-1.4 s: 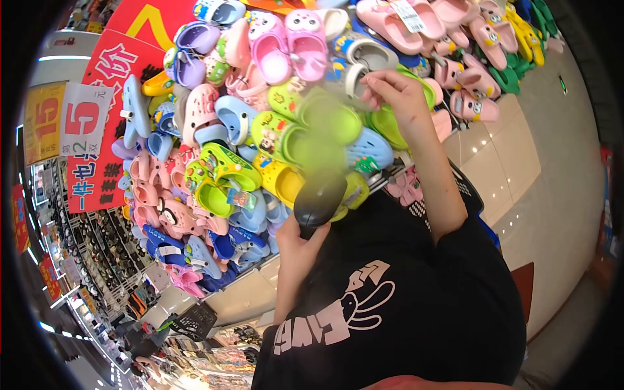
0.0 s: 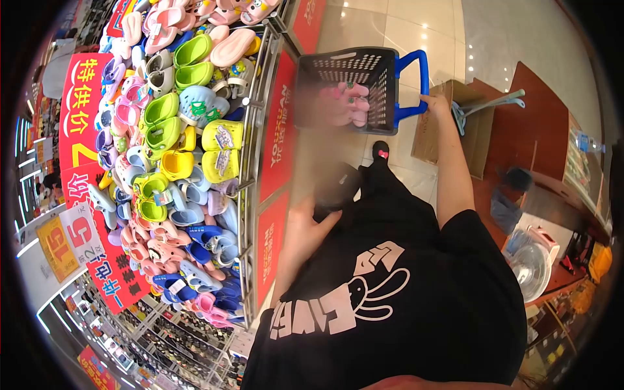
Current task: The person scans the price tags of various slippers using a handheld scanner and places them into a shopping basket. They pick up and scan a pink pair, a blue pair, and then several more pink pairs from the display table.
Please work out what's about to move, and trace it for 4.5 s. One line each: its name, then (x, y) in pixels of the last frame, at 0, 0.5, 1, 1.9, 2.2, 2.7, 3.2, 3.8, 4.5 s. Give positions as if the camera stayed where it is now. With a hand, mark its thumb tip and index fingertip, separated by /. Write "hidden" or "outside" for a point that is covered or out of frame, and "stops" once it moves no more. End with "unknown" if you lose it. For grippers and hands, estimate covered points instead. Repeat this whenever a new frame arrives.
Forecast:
black handheld barcode scanner: (336, 185) (389, 173) (394, 157) (396, 150) (383, 124) (362, 63) (367, 16) outside outside
black shopping basket with blue handle: (348, 91) (354, 94) (372, 101) (372, 95) (371, 80) (372, 43) (381, 8) outside outside
left hand: (337, 213)/(328, 194) (395, 199)/(380, 186) (399, 181)/(388, 168) (402, 167)/(394, 159) (381, 138)/(381, 135) (361, 71)/(359, 68) (361, 26)/(355, 21) outside outside
right hand: (419, 96)/(423, 101) (413, 93)/(415, 99) (416, 161)/(413, 160) (425, 152)/(421, 149) (406, 136)/(403, 133) (382, 80)/(382, 78) (385, 26)/(385, 27) outside outside

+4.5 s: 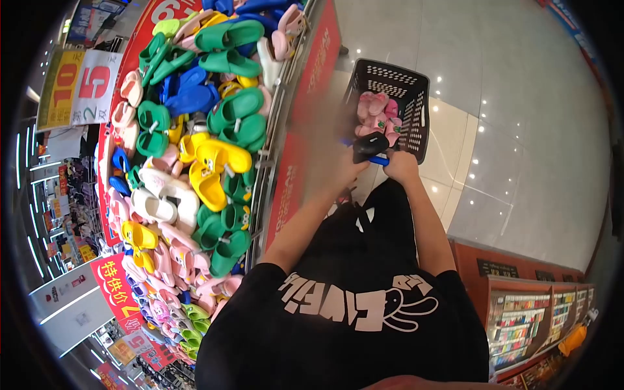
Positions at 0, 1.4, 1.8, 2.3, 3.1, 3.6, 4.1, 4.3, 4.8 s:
black handheld barcode scanner: (371, 145) outside outside outside outside outside outside outside outside
black shopping basket with blue handle: (387, 107) outside outside outside outside outside outside outside outside
left hand: (367, 162)/(362, 147) outside outside outside outside outside outside outside outside
right hand: (389, 164)/(387, 156) outside outside outside outside outside outside outside outside

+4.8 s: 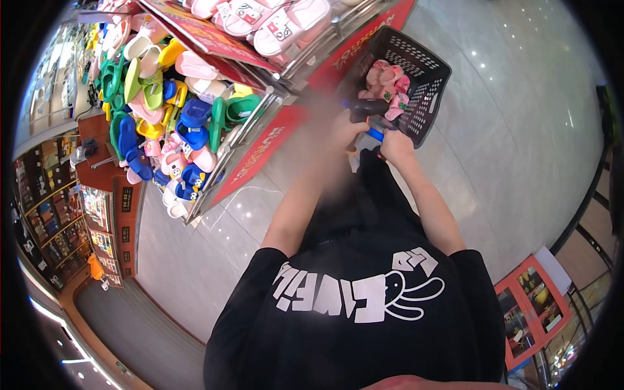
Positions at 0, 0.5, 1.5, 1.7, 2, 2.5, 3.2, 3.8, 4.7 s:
black handheld barcode scanner: (369, 108) (397, 126) (352, 132) (359, 129) (352, 121) (354, 117) (356, 125) (358, 122) hidden
black shopping basket with blue handle: (398, 85) (420, 85) (422, 94) stops
pair of pink slippers with pink cartoon decorations: (383, 76) (383, 76) (383, 76) (383, 76) (395, 74) (394, 69) (391, 65) (393, 65) outside
left hand: (366, 128)/(366, 117) (389, 138)/(390, 135) (351, 138)/(348, 127) (353, 135)/(353, 123) (344, 126)/(347, 114) (349, 120)/(349, 110) (348, 129)/(351, 118) (352, 126)/(352, 114) (365, 121)/(361, 110)
right hand: (387, 142)/(387, 139) (470, 155)/(467, 156) (405, 99)/(405, 98) (392, 93)/(399, 86) (384, 91)/(388, 90) (390, 90)/(390, 88) (388, 89)/(387, 84) (394, 82)/(394, 80) (438, 65)/(426, 58)

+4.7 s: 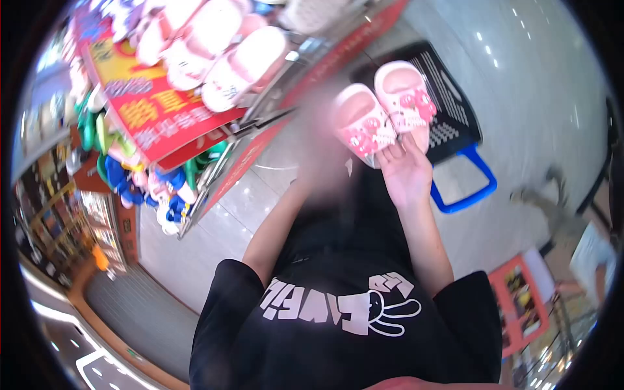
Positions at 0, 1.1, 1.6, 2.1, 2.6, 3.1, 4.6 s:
pair of pink slippers with pink cartoon decorations: (385, 112) (146, 217) (135, 201) (121, 201) (143, 190) (146, 181) (144, 189)
left hand: (332, 165)/(330, 151) (210, 222)/(208, 214) (214, 223)/(210, 211) (210, 216)/(205, 205) (197, 236)/(193, 224) (191, 232)/(189, 222) (167, 237)/(163, 229)
right hand: (409, 138)/(398, 121) (153, 216)/(154, 202) (135, 201)/(140, 186) (122, 205)/(126, 186) (157, 197)/(162, 190) (156, 188)/(160, 180) (155, 204)/(159, 203)

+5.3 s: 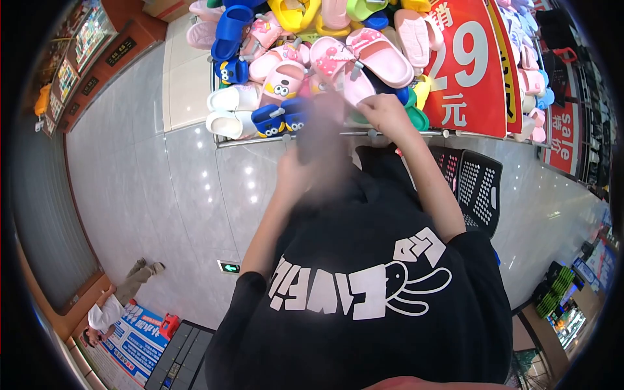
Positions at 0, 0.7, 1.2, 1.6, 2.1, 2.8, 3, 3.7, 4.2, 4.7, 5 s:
black handheld barcode scanner: (314, 141) (311, 155) (328, 149) (320, 152) (325, 152) (349, 156) (375, 165) (433, 188) (448, 190) (447, 180) (447, 176)
pair of pink slippers with pink cartoon decorations: (361, 64) (363, 65) (417, 49) (414, 52) (419, 55) (418, 64) stops
left hand: (319, 158)/(310, 141) (315, 176)/(308, 172) (329, 171)/(321, 164) (322, 174)/(315, 166) (328, 171)/(320, 164) (346, 175)/(341, 160) (359, 180)/(360, 162) (425, 196)/(424, 184) (446, 195)/(446, 184) (445, 181)/(451, 175) (446, 178)/(451, 171)
right hand: (360, 102)/(359, 105) (372, 63)/(372, 65) (427, 56)/(429, 58) (413, 78)/(415, 77) (415, 87)/(425, 74) (419, 157)/(418, 151) (420, 209)/(418, 207) (441, 235)/(438, 235) (458, 201)/(455, 199) (447, 187)/(449, 190) (449, 186)/(449, 189)

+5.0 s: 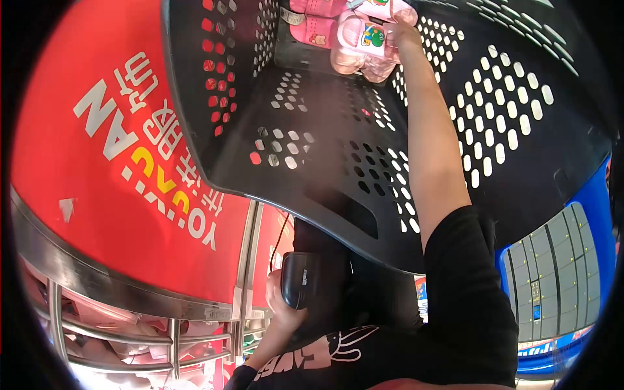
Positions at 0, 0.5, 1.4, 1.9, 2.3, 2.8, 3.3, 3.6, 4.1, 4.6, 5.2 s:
black handheld barcode scanner: (300, 279) (291, 279) hidden hidden hidden (281, 351) (266, 363) (266, 366) (268, 370) (268, 374) (263, 376)
pair of pink slippers with green dinosaurs: (375, 24) (375, 12) outside outside (249, 378) (245, 359) (243, 353) (243, 364) (243, 361) (244, 369) (244, 369)
left hand: (302, 289)/(287, 273) (295, 289)/(277, 272) (312, 349)/(297, 335) (304, 347)/(301, 336) (293, 346)/(288, 340) (288, 355)/(284, 348) (272, 366)/(266, 361) (273, 369)/(265, 365) (274, 373)/(268, 368) (274, 377)/(269, 373) (272, 378)/(266, 375)
right hand: (383, 24)/(392, 15) (377, 10)/(378, 9) outside outside (252, 379)/(250, 374) (245, 362)/(241, 356) (230, 360)/(229, 358) (242, 371)/(241, 371) (249, 366)/(249, 364) (250, 371)/(247, 370) (250, 369)/(248, 369)

